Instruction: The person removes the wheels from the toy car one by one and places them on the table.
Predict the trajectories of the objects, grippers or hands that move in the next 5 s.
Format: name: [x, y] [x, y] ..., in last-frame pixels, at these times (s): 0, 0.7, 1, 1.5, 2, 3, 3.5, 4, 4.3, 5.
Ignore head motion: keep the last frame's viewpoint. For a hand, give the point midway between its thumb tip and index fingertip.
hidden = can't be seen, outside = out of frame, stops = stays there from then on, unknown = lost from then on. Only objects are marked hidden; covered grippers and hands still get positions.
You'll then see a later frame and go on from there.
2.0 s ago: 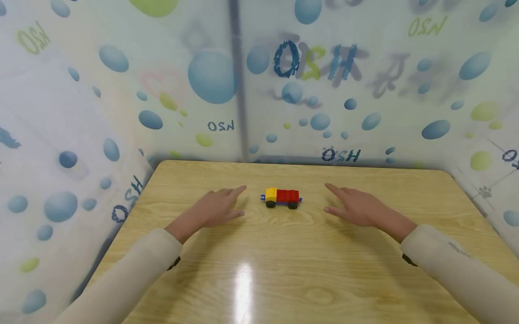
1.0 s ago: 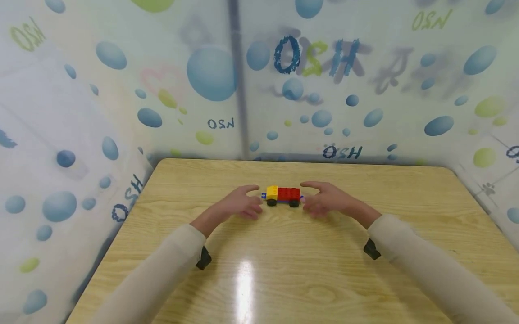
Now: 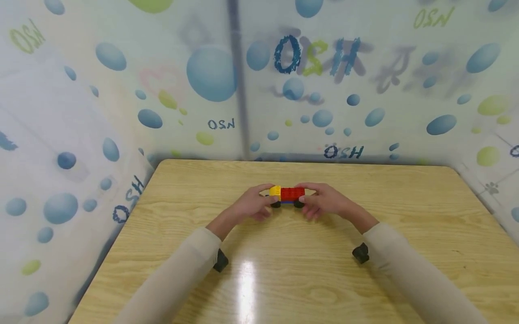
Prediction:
red, yellow and blue toy car: [287, 194] [288, 202] [287, 203] [288, 200] [289, 198] [288, 201] [288, 200] [286, 197] [272, 191] [276, 191]
black toy wheel: [298, 204] [303, 207] [304, 204] [304, 193] [305, 188] [304, 184] [304, 184] [302, 181] [307, 180] [325, 181]
black toy wheel: [276, 204] [278, 217] [282, 220] [288, 218] [291, 215] [296, 219] [295, 217] [291, 215] [279, 206] [286, 207]
left hand: [273, 191] [286, 198] [288, 198] [290, 193] [290, 186] [297, 190] [294, 192] [289, 184] [274, 177] [277, 179]
right hand: [293, 193] [293, 196] [293, 192] [297, 181] [300, 182] [295, 193] [297, 194] [296, 191] [299, 190] [318, 182]

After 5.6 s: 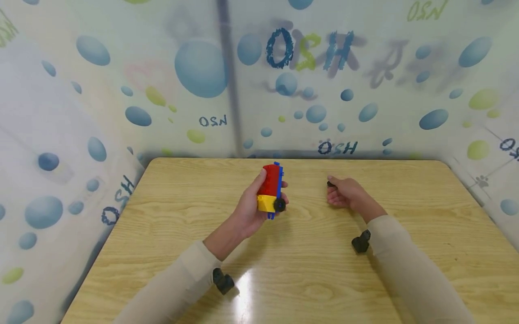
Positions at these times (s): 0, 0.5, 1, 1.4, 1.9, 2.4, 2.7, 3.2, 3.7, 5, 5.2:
black toy wheel: [280, 205] [277, 201] [277, 201] [278, 204] [279, 205] [279, 212] [274, 210] [272, 211] [275, 209] [314, 193] [327, 189]
left hand: [271, 174] [264, 169] [264, 169] [266, 173] [266, 177] [273, 185] [268, 181] [263, 180] [268, 181] [264, 181] [263, 181]
right hand: [324, 184] [327, 189] [319, 186] [297, 189] [283, 199] [274, 218] [270, 215] [269, 216] [273, 214] [308, 197] [321, 193]

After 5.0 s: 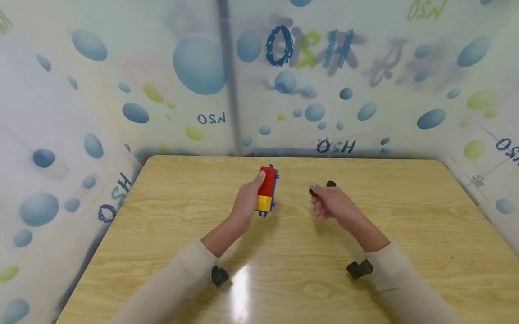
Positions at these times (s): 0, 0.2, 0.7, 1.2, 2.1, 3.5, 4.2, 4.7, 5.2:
red, yellow and blue toy car: [267, 189] [264, 189] [259, 189] [261, 189] [277, 192] [280, 195] [283, 194] [283, 202] [282, 204]
black toy wheel: [313, 192] [326, 188] [344, 185] stops
black toy wheel: hidden hidden [256, 206] [261, 205] [287, 202] [297, 187] [298, 182] [299, 190] [298, 193]
black toy wheel: hidden [256, 174] [245, 181] [244, 184] [262, 201] [281, 214] [286, 214] [287, 221] [286, 224]
left hand: [263, 179] [262, 180] [249, 177] [250, 179] [263, 187] [282, 190] [287, 188] [289, 196] [289, 198]
right hand: [307, 195] [320, 192] [336, 188] [336, 188] [324, 199] [290, 198] [293, 192] [294, 199] [294, 201]

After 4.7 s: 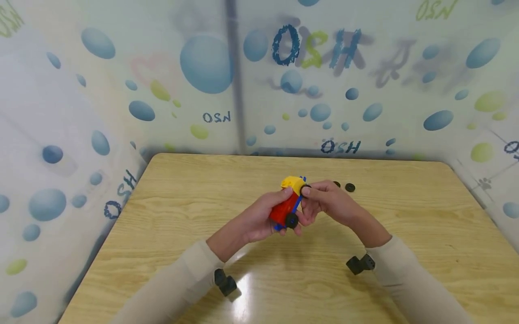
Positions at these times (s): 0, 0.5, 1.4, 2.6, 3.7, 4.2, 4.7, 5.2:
black toy wheel: [305, 190] [304, 192] [306, 187] [363, 185] hidden [362, 189] stops
black toy wheel: [292, 221] [291, 224] [291, 219] [291, 219] [297, 217] [291, 211] [292, 214] [289, 210]
left hand: [294, 196] [294, 197] [293, 196] [294, 194] [294, 190] [287, 185] [286, 193] [282, 189]
right hand: [299, 198] [299, 201] [298, 198] [357, 185] [336, 191] [300, 207] [288, 222] [283, 218]

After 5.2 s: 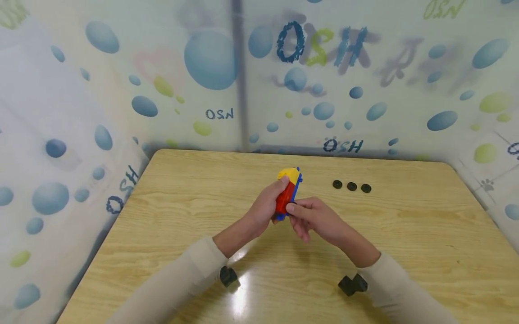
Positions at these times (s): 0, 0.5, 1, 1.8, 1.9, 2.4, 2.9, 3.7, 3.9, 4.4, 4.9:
red, yellow and blue toy car: [287, 192] [287, 186] [281, 176] [275, 191] [275, 193] [278, 197] [278, 198] [280, 198] [284, 197] [288, 190] [293, 187]
black toy wheel: [292, 209] [293, 204] [298, 198] [354, 185] [363, 184] [385, 188] [380, 190] stops
left hand: [285, 187] [288, 178] [281, 177] [276, 185] [276, 186] [279, 190] [279, 191] [279, 193] [279, 192] [282, 184] [287, 182]
right hand: [286, 217] [285, 212] [291, 210] [348, 188] [357, 187] [378, 188] [373, 190] [371, 193] [369, 188] [346, 188] [316, 191]

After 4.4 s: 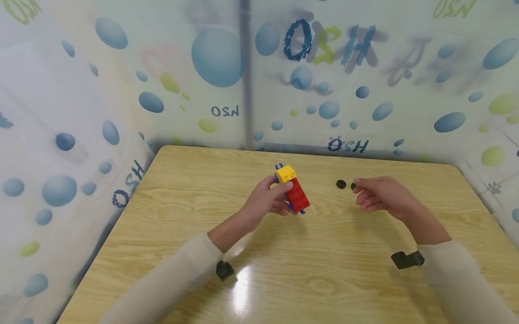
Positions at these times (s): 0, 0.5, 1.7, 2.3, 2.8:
red, yellow and blue toy car: [293, 188] [297, 185] [300, 177] stops
left hand: [287, 182] [292, 181] [285, 173] [282, 173] [279, 175]
right hand: [350, 187] [320, 190] [312, 177] [310, 177] [306, 179]

